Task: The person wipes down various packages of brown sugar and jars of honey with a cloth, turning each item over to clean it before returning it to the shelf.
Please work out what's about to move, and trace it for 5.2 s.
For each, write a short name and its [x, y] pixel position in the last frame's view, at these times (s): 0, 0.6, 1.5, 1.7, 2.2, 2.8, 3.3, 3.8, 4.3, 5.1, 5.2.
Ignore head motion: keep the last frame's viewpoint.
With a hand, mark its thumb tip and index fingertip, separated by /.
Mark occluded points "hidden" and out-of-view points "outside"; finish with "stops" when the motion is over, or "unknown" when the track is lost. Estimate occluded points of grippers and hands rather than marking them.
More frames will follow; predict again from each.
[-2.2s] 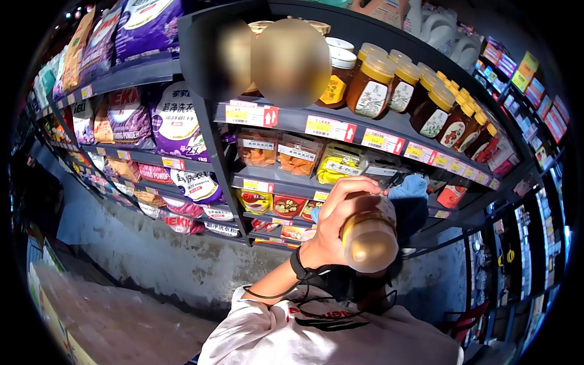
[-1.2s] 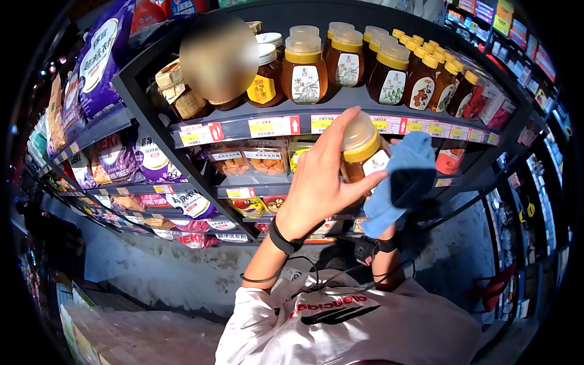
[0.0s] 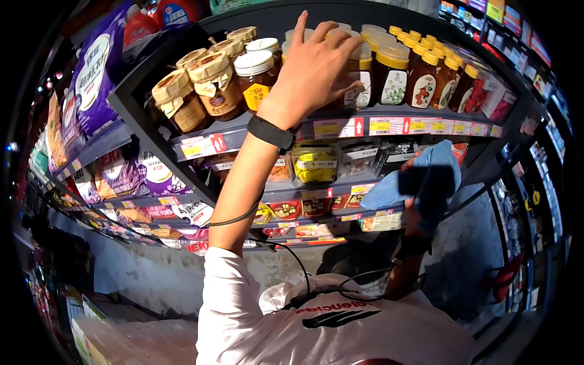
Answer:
honey jar with white lid and yellow label: [258, 83] [259, 80] [225, 156] [232, 172] [234, 192] [231, 196] [233, 201] [270, 218] [270, 204] [277, 250] [279, 251]
blue cloth: [420, 184] [382, 188] [332, 185] [306, 186] [293, 208] [293, 210] [297, 226] [336, 190] [339, 223] [316, 239] [315, 233]
left hand: [356, 77]/[358, 37] [275, 83]/[255, 60] [243, 174]/[151, 157] [256, 198]/[178, 150] [237, 220]/[197, 171] [237, 222]/[187, 183] [247, 225]/[195, 182] [293, 228]/[238, 206] [293, 233]/[248, 180] [245, 275]/[268, 207] [243, 278]/[269, 210]
right hand: [416, 189]/[423, 156] [404, 165]/[395, 158] [317, 181]/[325, 154] [290, 174]/[287, 144] [270, 202]/[269, 179] [273, 208]/[272, 189] [274, 206]/[273, 187] [293, 194]/[294, 175] [305, 207]/[307, 189] [289, 232]/[295, 192] [294, 230]/[296, 196]

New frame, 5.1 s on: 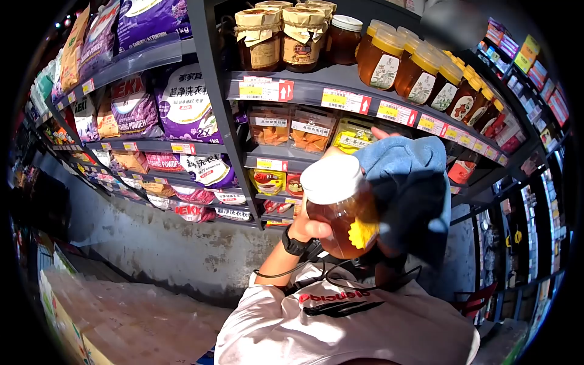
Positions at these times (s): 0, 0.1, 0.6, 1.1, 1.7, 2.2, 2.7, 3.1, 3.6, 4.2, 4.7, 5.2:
honey jar with white lid and yellow label: [341, 207] [343, 209] [346, 221] [341, 194] [344, 193] [357, 206] [387, 184] [334, 44] [350, 49] [347, 53] stops
blue cloth: [411, 190] [407, 187] [421, 220] [375, 229] [381, 183] [399, 195] [421, 193] [401, 202] [389, 201] [378, 202] [380, 200] [367, 195]
left hand: [323, 225]/[345, 161] [321, 229]/[344, 164] [324, 230]/[354, 184] [352, 226]/[349, 164] [358, 201]/[352, 157] [385, 211]/[364, 177] [385, 170]/[396, 142] [369, 54]/[332, 15] [373, 58]/[350, 12] [361, 74]/[349, 40] [272, 132]/[266, 114] [256, 134]/[262, 112]
right hand: [394, 178]/[390, 148] [396, 179]/[387, 153] [427, 233]/[414, 187] [357, 222]/[363, 197] [357, 167]/[341, 147] [377, 184]/[372, 160] [409, 182]/[411, 163] [404, 184]/[403, 172] [388, 176]/[385, 179] [382, 172]/[377, 180] [394, 171]/[390, 163] [366, 181]/[371, 170]

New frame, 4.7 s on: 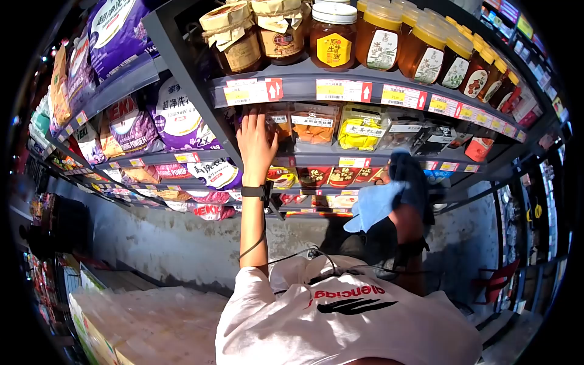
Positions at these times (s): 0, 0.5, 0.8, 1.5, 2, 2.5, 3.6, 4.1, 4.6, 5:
clear box of orange-wrapped brown sugar: [276, 126] [270, 127] [262, 135] [287, 152] [327, 168] [343, 173] [354, 195] [354, 197] [349, 172] [344, 167]
blue cloth: [392, 194] [380, 188] [376, 183] [375, 168] [396, 160] [387, 126] hidden hidden [399, 164] [383, 180]
left hand: [271, 130]/[262, 113] [254, 136]/[255, 113] [255, 143]/[246, 123] [255, 127]/[240, 113] [302, 133]/[292, 111] [308, 134]/[305, 114] [331, 146]/[334, 128] [331, 146]/[310, 116] [317, 139]/[312, 129] [355, 189]/[323, 115]
right hand: [406, 162]/[401, 153] [377, 173]/[382, 160] [372, 172]/[377, 158] [378, 165]/[370, 142] [399, 157]/[392, 124] [393, 133]/[335, 105] unknown

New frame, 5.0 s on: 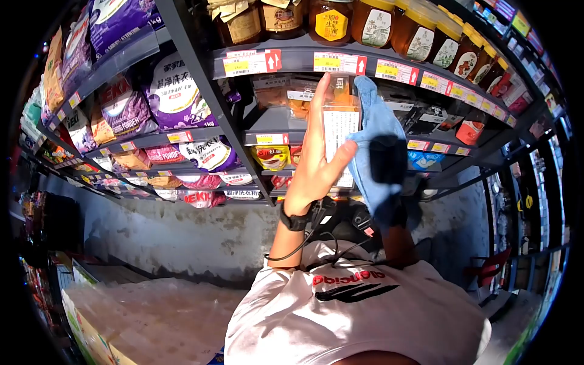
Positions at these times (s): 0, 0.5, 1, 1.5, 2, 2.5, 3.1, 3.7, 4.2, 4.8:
clear box of orange-wrapped brown sugar: [341, 135] [319, 141] [344, 142] [322, 109] [268, 123] [258, 104] stops
yellow and red brown sugar pouch: [271, 157] [271, 157] [271, 157] [271, 157] [271, 157] [271, 157] [271, 157] [282, 141] [304, 150] [326, 93]
blue cloth: [379, 151] [370, 115] [381, 96] [374, 152] [368, 163] [381, 181] [363, 182] [369, 182] [354, 176] [352, 168]
left hand: [358, 141]/[323, 78] [284, 120]/[298, 83] [327, 114]/[323, 81] [364, 132]/[314, 96] [289, 128]/[267, 109] [285, 97]/[258, 91] [275, 164]/[265, 146] [268, 158]/[266, 154] [278, 172]/[274, 170] [295, 123]/[291, 124]
right hand: [366, 148]/[366, 127] [365, 128]/[371, 104] [360, 100]/[368, 69] [355, 124]/[346, 106] [374, 145]/[354, 161] [384, 193]/[384, 184] [365, 185]/[367, 170] [379, 191]/[376, 183] [348, 171]/[345, 160] [330, 168]/[335, 149]

